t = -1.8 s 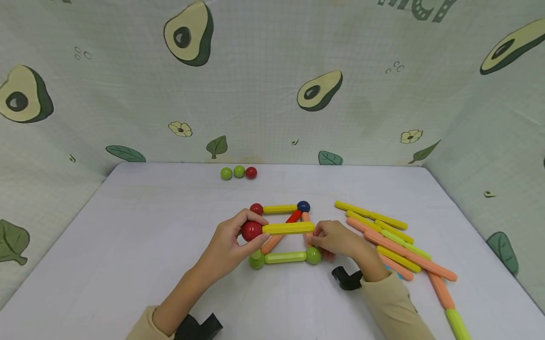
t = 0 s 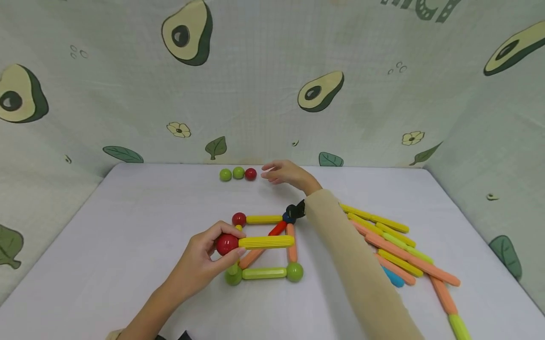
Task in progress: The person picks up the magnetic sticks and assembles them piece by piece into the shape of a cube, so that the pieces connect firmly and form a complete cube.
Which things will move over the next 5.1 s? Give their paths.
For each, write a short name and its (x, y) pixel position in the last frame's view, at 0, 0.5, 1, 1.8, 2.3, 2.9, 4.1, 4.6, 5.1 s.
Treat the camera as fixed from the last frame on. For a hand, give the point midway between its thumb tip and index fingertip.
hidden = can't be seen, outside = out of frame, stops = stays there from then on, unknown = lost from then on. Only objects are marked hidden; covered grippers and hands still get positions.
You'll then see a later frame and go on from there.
red magnetic ball: (250, 174) (250, 174) (251, 174) (274, 166) (301, 198) (309, 240) (304, 244) stops
right hand: (262, 173) (252, 171) (250, 176) (278, 166) (307, 198) (312, 241) (336, 231) (372, 235) (381, 245)

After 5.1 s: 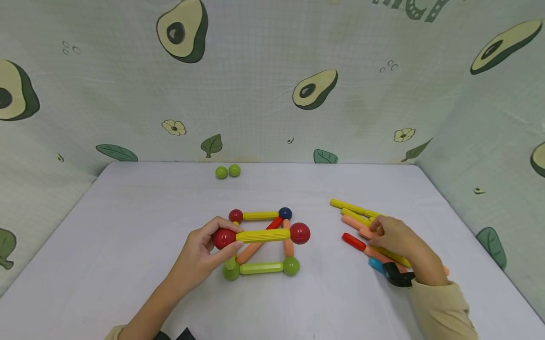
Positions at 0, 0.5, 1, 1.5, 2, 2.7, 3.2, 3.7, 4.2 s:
long peach magnetic stick: (376, 239) (378, 241) (378, 241) (370, 231) (322, 238) (294, 252) (297, 247) (296, 245) (293, 243)
right hand: (374, 239) (374, 241) (374, 238) (369, 226) (323, 239) (298, 252) (300, 249) (304, 246) (352, 246)

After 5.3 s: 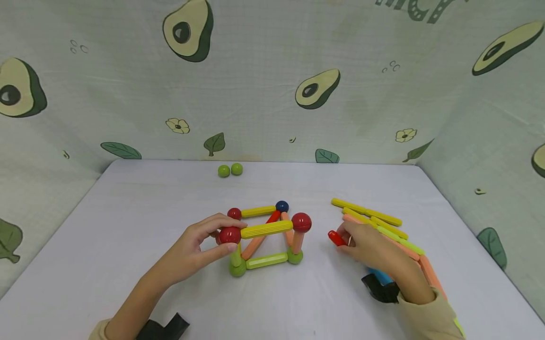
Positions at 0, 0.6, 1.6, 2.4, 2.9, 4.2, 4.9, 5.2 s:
short red magnetic stick: (338, 240) (297, 259) (251, 247) (250, 243) stops
long peach magnetic stick: (381, 265) (381, 265) (381, 265) (381, 265) (381, 265) (379, 262) (371, 257) (332, 262)
right hand: (340, 249) (296, 266) (249, 249) (253, 245) (263, 255) (389, 270) (375, 266) (336, 269)

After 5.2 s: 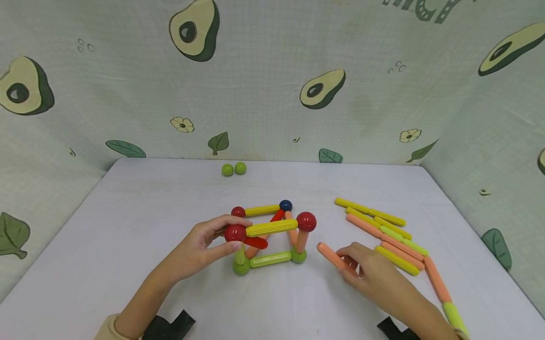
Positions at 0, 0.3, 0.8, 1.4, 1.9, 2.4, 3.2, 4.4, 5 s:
magnetic stick-and-ball frame: (266, 234) (265, 234) (265, 234) (266, 234) (266, 234) (267, 235) (269, 239) (257, 250) (256, 249)
red magnetic ball: (307, 222) (306, 221) (305, 221) (305, 222) (306, 222) (305, 223) (309, 233) (247, 273) (242, 269)
long peach magnetic stick: (301, 241) (301, 240) (302, 236) (302, 237) (302, 238) (302, 242) (303, 251) hidden (246, 285)
long peach magnetic stick: (337, 262) (302, 266) (286, 258) (283, 253) (282, 249) (282, 250) (281, 254) hidden hidden
left hand: (246, 237) (246, 236) (245, 236) (245, 237) (246, 240) (245, 241) (243, 240) (220, 212) (217, 208)
right hand: (341, 269) (304, 273) (288, 264) (283, 262) (282, 260) (313, 259) (300, 270) (248, 306) (285, 249)

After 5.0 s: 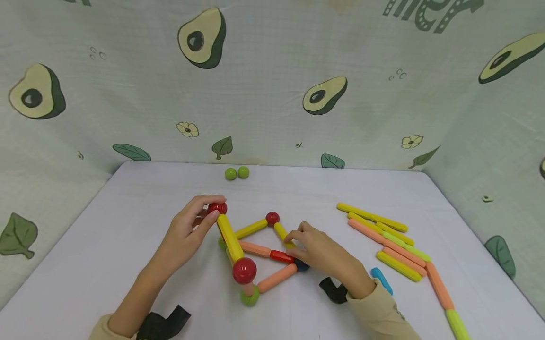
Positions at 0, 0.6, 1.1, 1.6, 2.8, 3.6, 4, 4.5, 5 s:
magnetic stick-and-ball frame: (258, 251) (275, 245) (293, 233) stops
red magnetic ball: (244, 271) (256, 252) (271, 231) stops
long peach magnetic stick: (248, 287) (258, 269) (272, 250) stops
long peach magnetic stick: (366, 230) (366, 230) (366, 230) (366, 230) (366, 230) (365, 234) (366, 240) (368, 234) (351, 223)
left hand: (221, 210) (245, 194) (270, 179) (271, 179) (276, 236) stops
right hand: (286, 252) (305, 250) (319, 244) unknown

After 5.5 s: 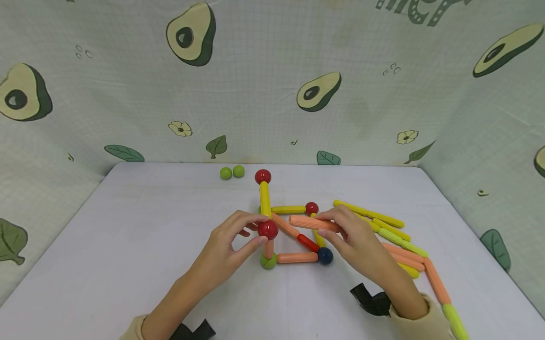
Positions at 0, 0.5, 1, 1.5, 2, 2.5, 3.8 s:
magnetic stick-and-ball frame: (290, 230) (289, 230) (289, 231) (290, 231) (290, 231) (289, 232) (254, 239)
red magnetic ball: (267, 230) (269, 229) (270, 229) (269, 229) (267, 229) (265, 229) (215, 243)
long peach magnetic stick: (269, 249) (269, 249) (269, 250) (269, 253) (268, 253) (268, 253) (225, 261)
long peach magnetic stick: (313, 224) (304, 228) (305, 229) (305, 228) (303, 228) (302, 227) (255, 238)
left hand: (268, 234) (269, 234) (275, 234) (287, 234) (284, 234) (284, 233) (231, 246)
right hand: (319, 230) (312, 232) (315, 234) (320, 233) (321, 231) (326, 241) (286, 249)

